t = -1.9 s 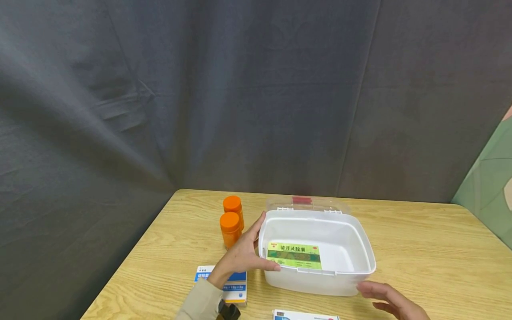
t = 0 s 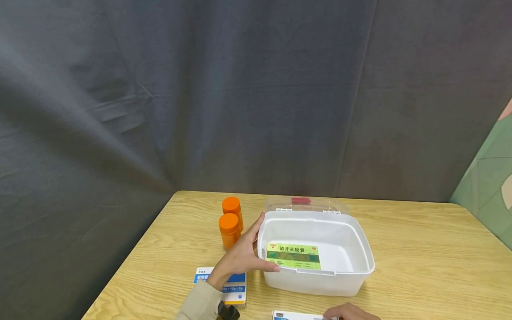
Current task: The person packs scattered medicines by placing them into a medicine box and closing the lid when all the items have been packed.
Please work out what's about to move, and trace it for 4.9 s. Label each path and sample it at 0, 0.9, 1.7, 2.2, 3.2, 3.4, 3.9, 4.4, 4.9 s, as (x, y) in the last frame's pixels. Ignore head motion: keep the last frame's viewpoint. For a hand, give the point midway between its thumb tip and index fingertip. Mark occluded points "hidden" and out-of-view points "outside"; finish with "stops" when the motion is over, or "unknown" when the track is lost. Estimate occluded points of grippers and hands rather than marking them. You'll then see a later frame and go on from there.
white medicine carton with blue head picture: (304, 316) (304, 316) (304, 316) (304, 316) (305, 313) (306, 312) (309, 309) (313, 307) (319, 297)
right hand: outside outside outside outside outside outside (342, 319) (346, 317) (352, 303)

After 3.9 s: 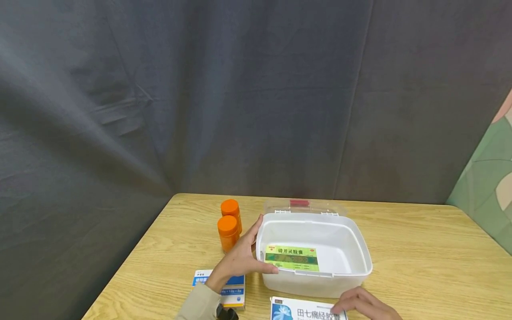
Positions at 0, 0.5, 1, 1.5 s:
white medicine carton with blue head picture: (308, 311) (312, 308) (317, 299) hidden
right hand: outside (344, 318) (350, 304) unknown

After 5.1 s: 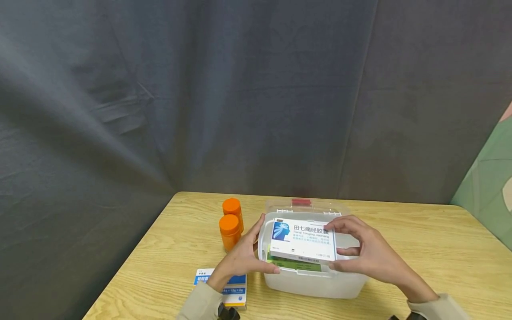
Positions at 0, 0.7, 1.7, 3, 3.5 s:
white medicine carton with blue head picture: (303, 241) (302, 241) (293, 250) stops
right hand: (334, 248) (331, 247) (322, 254) (323, 262) unknown

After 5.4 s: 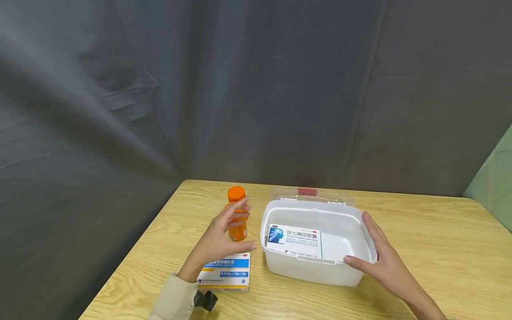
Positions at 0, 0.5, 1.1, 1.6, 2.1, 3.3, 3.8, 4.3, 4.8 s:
white medicine carton with blue and yellow stripes: (224, 271) (224, 271) (224, 271) (224, 271) (224, 272) (225, 268) (219, 262) (223, 252) hidden
left hand: (258, 221) (239, 232) (227, 246) (222, 260) (220, 270) (218, 273) (210, 268) (212, 257) unknown

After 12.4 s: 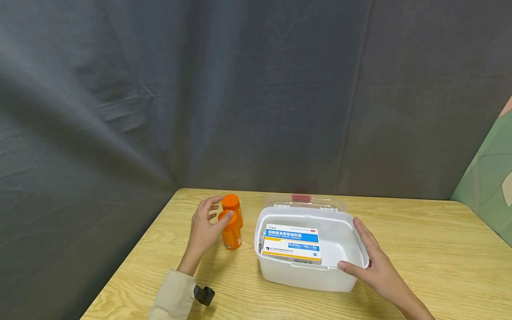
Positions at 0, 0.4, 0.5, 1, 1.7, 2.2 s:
left hand: (234, 206) (236, 210) (237, 212) (239, 217) stops

